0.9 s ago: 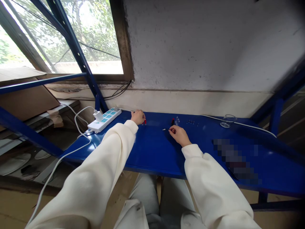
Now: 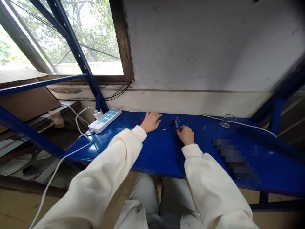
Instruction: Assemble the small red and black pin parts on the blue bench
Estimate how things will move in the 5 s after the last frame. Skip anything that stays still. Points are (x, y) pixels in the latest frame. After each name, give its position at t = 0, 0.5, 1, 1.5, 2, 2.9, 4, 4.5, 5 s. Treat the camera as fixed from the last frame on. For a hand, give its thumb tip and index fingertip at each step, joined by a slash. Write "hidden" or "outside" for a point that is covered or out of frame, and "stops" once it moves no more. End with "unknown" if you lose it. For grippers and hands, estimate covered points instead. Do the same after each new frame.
black pin cap: hidden hidden (168, 124) (166, 124) (167, 125) (169, 126) (153, 119) (148, 121) (148, 121)
left hand: (160, 121)/(162, 116) (171, 127)/(175, 122) (169, 124)/(169, 123) (166, 124)/(166, 124) (169, 127)/(172, 121) (168, 127)/(169, 126) (152, 119)/(153, 118) (146, 120)/(148, 120) (147, 119)/(148, 120)
right hand: (179, 130)/(179, 130) (178, 128)/(179, 129) (177, 127)/(178, 127) (172, 129)/(173, 130) (172, 129)/(174, 131) (173, 129)/(173, 130) (169, 129)/(169, 130) stops

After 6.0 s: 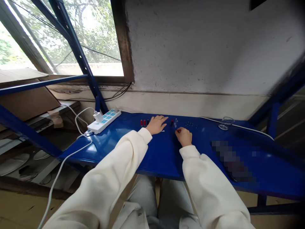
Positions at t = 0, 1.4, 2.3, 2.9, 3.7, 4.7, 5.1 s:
black pin cap: hidden (163, 127) (166, 127) (167, 127) (167, 130) (150, 120) (151, 122)
left hand: (166, 124)/(168, 117) (164, 128)/(164, 127) (167, 130)/(167, 123) (165, 128)/(166, 126) (166, 130)/(168, 129) (150, 121)/(151, 121) (151, 121)/(151, 120)
right hand: (177, 131)/(177, 131) (176, 127)/(176, 127) (171, 130)/(171, 131) (170, 129)/(170, 129) (167, 131)/(169, 133) (166, 131)/(166, 131) (166, 131)/(166, 131)

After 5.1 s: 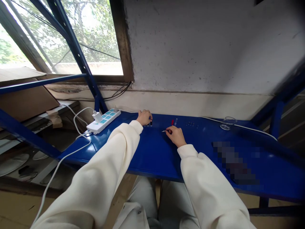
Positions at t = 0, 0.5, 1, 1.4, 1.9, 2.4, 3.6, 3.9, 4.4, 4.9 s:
red pin cap: (173, 122) (173, 122) (173, 122) (173, 122) (168, 124) (163, 127) (166, 125) (161, 124) (156, 123) (156, 123)
clear plastic pin tube: (176, 121) (176, 121) (176, 121) (176, 121) (172, 123) (168, 125) hidden hidden hidden hidden
left hand: (151, 121)/(151, 120) (152, 121)/(151, 119) (163, 125)/(165, 123) (163, 130)/(165, 130) (162, 130)/(166, 122) (160, 127)/(161, 128) (160, 129)/(164, 128) (148, 124)/(148, 123) stops
right hand: (167, 131)/(166, 131) (171, 129)/(170, 130) (176, 128)/(180, 124) (172, 125)/(176, 124) (167, 125)/(168, 127) (166, 129)/(167, 131) (165, 128)/(165, 129) (158, 126)/(159, 127) (155, 127)/(156, 127) (155, 127)/(156, 127)

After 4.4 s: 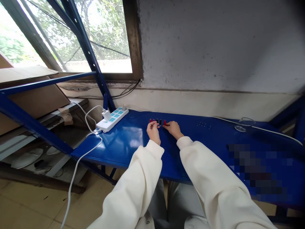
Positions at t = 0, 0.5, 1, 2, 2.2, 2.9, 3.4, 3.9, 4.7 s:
red pin cap: (165, 122) (165, 122) (165, 121) (165, 122) (165, 122) hidden hidden (175, 125) (170, 124)
left hand: (156, 123)/(156, 123) (157, 124)/(157, 123) (157, 125)/(157, 123) (170, 131)/(169, 136) (169, 132)/(168, 137) (170, 126)/(166, 115) (167, 125)/(169, 122) (173, 125)/(174, 124) (168, 121)/(168, 124)
right hand: (163, 126)/(165, 126) (163, 126)/(164, 126) (163, 126)/(165, 125) (181, 127)/(181, 127) (181, 127)/(181, 127) (180, 127)/(180, 126) (178, 127)/(178, 125) (181, 124)/(180, 131) (185, 123)/(182, 129)

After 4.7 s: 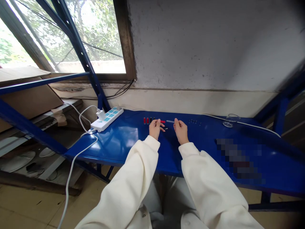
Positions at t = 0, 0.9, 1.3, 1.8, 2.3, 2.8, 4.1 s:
black pin cap: (154, 120) (154, 120) (154, 120) (154, 120) (154, 120) hidden (166, 123)
red pin cap: (163, 122) (165, 126) (177, 118) stops
clear plastic pin tube: (170, 122) (169, 127) hidden hidden hidden (179, 117) (179, 118)
left hand: (161, 119)/(162, 122) (165, 122)/(165, 124) (163, 125)/(165, 125) (166, 128)/(168, 127) (166, 128)/(168, 128) (157, 125)/(154, 114) (166, 124)/(167, 123)
right hand: (177, 120)/(175, 126) (164, 129)/(166, 130) (175, 121)/(177, 122) (176, 121)/(177, 121) (177, 122)/(178, 121) (177, 122)/(178, 121) (172, 122)/(172, 130)

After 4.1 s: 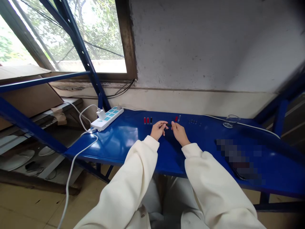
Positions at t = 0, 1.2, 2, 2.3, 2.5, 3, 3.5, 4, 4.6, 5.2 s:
black pin cap: (166, 123) (165, 125) (164, 125) (164, 125) (164, 125) (163, 124) (161, 123) (166, 126) (177, 120) (177, 121)
left hand: (166, 124)/(167, 123) (164, 124)/(165, 130) (163, 122)/(162, 128) (164, 122)/(162, 128) (164, 121)/(163, 128) (163, 121)/(163, 125) (161, 120)/(160, 124) (166, 123)/(164, 127) (166, 126)/(165, 128) (168, 128)/(167, 130)
right hand: (173, 122)/(172, 130) (173, 123)/(172, 130) (170, 125)/(171, 130) (170, 125)/(170, 128) (171, 125)/(170, 126) (170, 126)/(169, 125) (174, 124)/(173, 123) (166, 129)/(167, 130) (176, 123)/(178, 124) (177, 123)/(178, 124)

